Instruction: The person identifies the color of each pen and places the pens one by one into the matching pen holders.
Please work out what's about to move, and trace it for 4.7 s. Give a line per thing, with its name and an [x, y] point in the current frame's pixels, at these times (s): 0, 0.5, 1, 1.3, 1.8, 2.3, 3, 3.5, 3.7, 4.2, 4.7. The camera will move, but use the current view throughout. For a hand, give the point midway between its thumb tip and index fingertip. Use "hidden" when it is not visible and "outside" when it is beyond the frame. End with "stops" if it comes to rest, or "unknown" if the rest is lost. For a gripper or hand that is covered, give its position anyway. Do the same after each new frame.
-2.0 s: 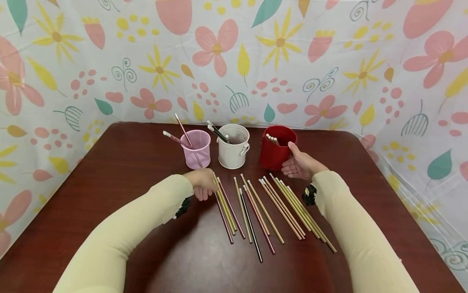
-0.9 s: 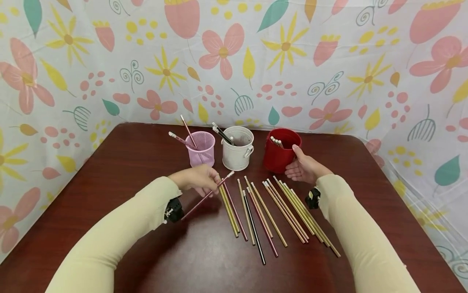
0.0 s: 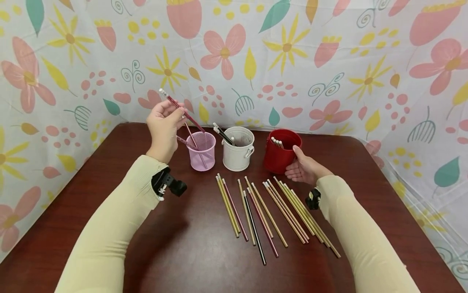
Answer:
dark red pencil: [183, 112] [188, 132] [185, 135] [188, 137] [188, 137] [188, 137] hidden hidden hidden hidden hidden
gold pencil: [227, 208] [227, 208] [227, 208] [227, 208] [227, 208] [227, 208] [222, 211] [223, 187] [236, 175] [255, 130] [268, 133]
left hand: [189, 104] [196, 126] [190, 133] [193, 137] [194, 145] [223, 180] [229, 194] [236, 185] [250, 170] [260, 127] [274, 127]

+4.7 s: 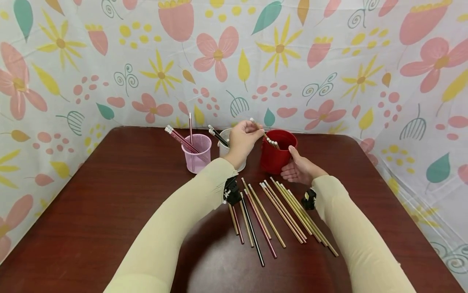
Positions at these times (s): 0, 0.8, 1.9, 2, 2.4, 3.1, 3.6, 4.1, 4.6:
black pencil: [252, 230] [252, 230] [252, 230] [252, 230] [248, 230] [245, 207] [234, 137] [215, 113] [220, 135]
left hand: [269, 128] [272, 137] [257, 208] [255, 210] [250, 209] [260, 193] [243, 135] [221, 108] [227, 130]

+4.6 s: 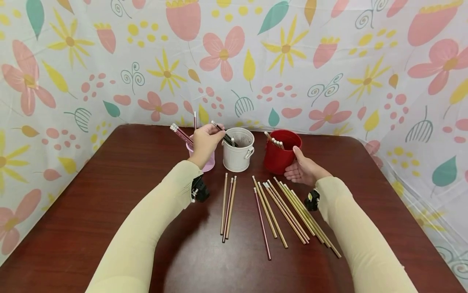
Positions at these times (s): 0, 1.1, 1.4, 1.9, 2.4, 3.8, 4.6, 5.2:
gold pencil: [224, 204] [224, 204] [223, 206] [219, 206] [219, 208] [245, 158] [272, 137] [269, 129]
dark red pencil: [227, 210] [227, 210] [227, 210] [222, 210] [220, 215] [220, 220] stops
left hand: [231, 130] [228, 169] [234, 195] [229, 196] [229, 199] [258, 160] [279, 133] [280, 128]

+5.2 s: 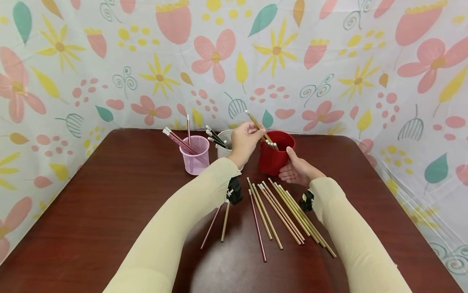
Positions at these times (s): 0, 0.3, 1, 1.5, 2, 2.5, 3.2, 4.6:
gold pencil: [261, 130] [263, 136] [267, 142] stops
dark red pencil: [212, 225] [212, 225] [212, 225] [212, 225] [213, 218] [202, 213] [173, 135] [190, 142]
left hand: [272, 129] [275, 136] [270, 141] [251, 172] [227, 198] [223, 200] [189, 132] [203, 141]

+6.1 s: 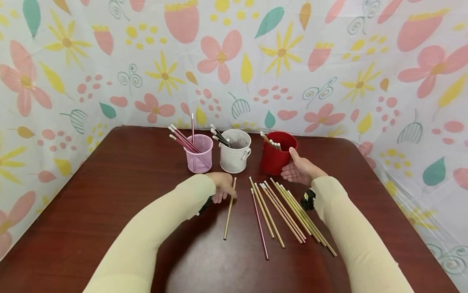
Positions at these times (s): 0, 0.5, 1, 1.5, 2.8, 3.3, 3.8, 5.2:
gold pencil: [230, 208] [224, 207] [256, 174] [270, 117] [269, 139] stops
dark red pencil: [260, 224] [260, 224] [260, 224] [260, 224] [260, 224] [260, 224] [259, 226] [205, 140]
left hand: [236, 199] [238, 200] [265, 175] [282, 118] [276, 137] [271, 147] [260, 199] [217, 136]

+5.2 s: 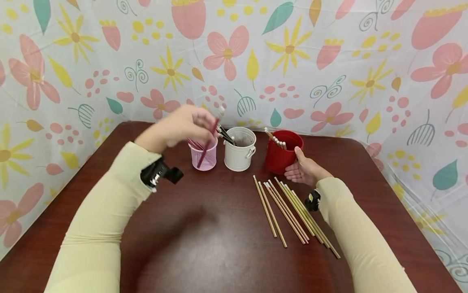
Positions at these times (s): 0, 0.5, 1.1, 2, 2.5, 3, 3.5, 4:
dark red pencil: [210, 138] [191, 100] [196, 130] [191, 134] stops
gold pencil: [265, 207] [265, 207] [265, 207] [265, 207] [265, 207] [265, 207] [266, 208] [255, 207]
left hand: [222, 135] [199, 97] [204, 128] [195, 136] [202, 151] [255, 187] [269, 198] [264, 201]

